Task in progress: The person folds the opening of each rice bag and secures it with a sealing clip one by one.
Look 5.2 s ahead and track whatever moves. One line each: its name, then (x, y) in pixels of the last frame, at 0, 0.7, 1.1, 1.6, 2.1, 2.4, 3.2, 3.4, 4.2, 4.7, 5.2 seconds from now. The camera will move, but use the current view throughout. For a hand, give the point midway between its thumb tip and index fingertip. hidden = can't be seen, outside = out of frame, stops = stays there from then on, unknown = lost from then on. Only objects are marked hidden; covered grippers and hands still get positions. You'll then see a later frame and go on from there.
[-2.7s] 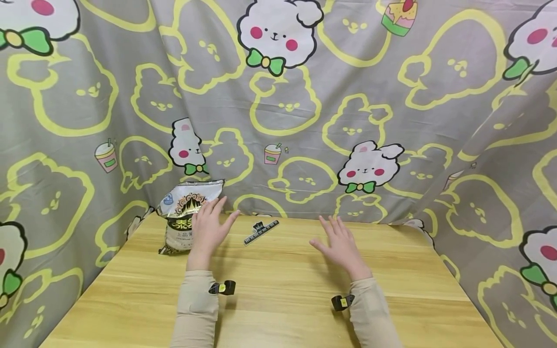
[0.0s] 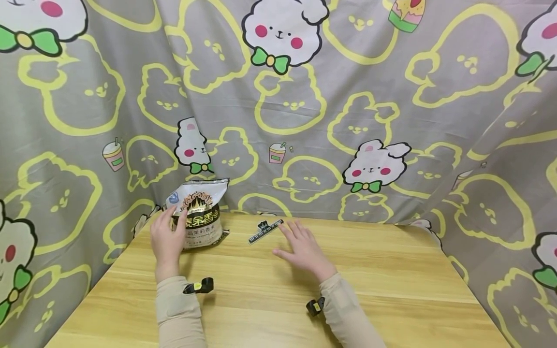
right hand: (276, 238) (265, 239) (260, 239) (250, 240) (241, 236) (237, 236) (229, 232) (227, 230) (217, 220) (218, 215) (216, 213)

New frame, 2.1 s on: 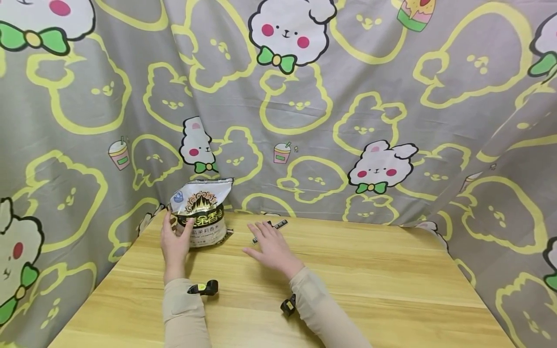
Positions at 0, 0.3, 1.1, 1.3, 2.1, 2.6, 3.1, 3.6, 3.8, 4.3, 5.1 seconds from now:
right hand: (245, 236) (241, 236) (234, 231) (231, 230) (221, 220) (223, 215) (220, 213) stops

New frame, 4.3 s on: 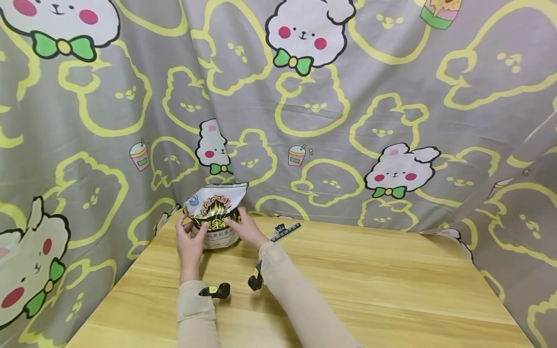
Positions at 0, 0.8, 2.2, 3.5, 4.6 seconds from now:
silver and black rice bag: (215, 219) (217, 222) (220, 226) (226, 231) (232, 238)
left hand: (194, 220) (195, 221) (198, 225) (203, 231) (209, 237)

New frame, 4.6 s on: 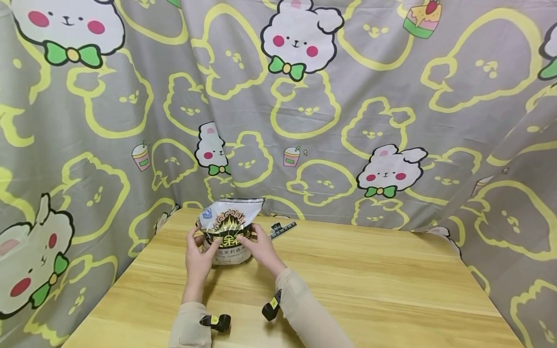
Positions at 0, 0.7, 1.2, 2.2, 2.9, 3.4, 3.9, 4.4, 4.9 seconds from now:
silver and black rice bag: (229, 235) (234, 239) (240, 241) (253, 244) (264, 245) (271, 245) (279, 245) (288, 246) (297, 247)
left hand: (207, 234) (214, 238) (219, 241) (232, 244) (243, 243) (250, 243) (258, 243) (268, 244) (275, 244)
right hand: (242, 231) (248, 235) (254, 239) (266, 241) (277, 243) (285, 244) (293, 244) (302, 245) (310, 246)

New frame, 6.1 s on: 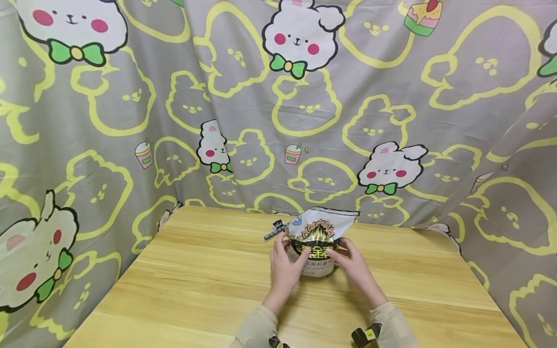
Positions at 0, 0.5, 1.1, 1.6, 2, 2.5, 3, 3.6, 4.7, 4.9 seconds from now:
silver and black rice bag: (319, 246) (324, 244) (328, 243) stops
left hand: (298, 241) (305, 240) (309, 237) (312, 235) (312, 235) (308, 234) (300, 230) (299, 228) (300, 219) (300, 218)
right hand: (333, 245) (339, 244) (343, 242) (345, 240) (346, 241) (350, 239) (366, 231) (374, 226) (365, 207) (357, 206)

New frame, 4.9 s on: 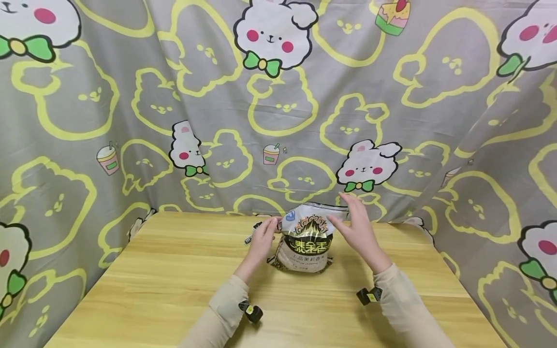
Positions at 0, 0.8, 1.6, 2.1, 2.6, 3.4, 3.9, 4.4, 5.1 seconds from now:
right hand: (335, 205) (317, 200) (307, 199) (305, 205) (305, 205) (307, 204) (304, 207) stops

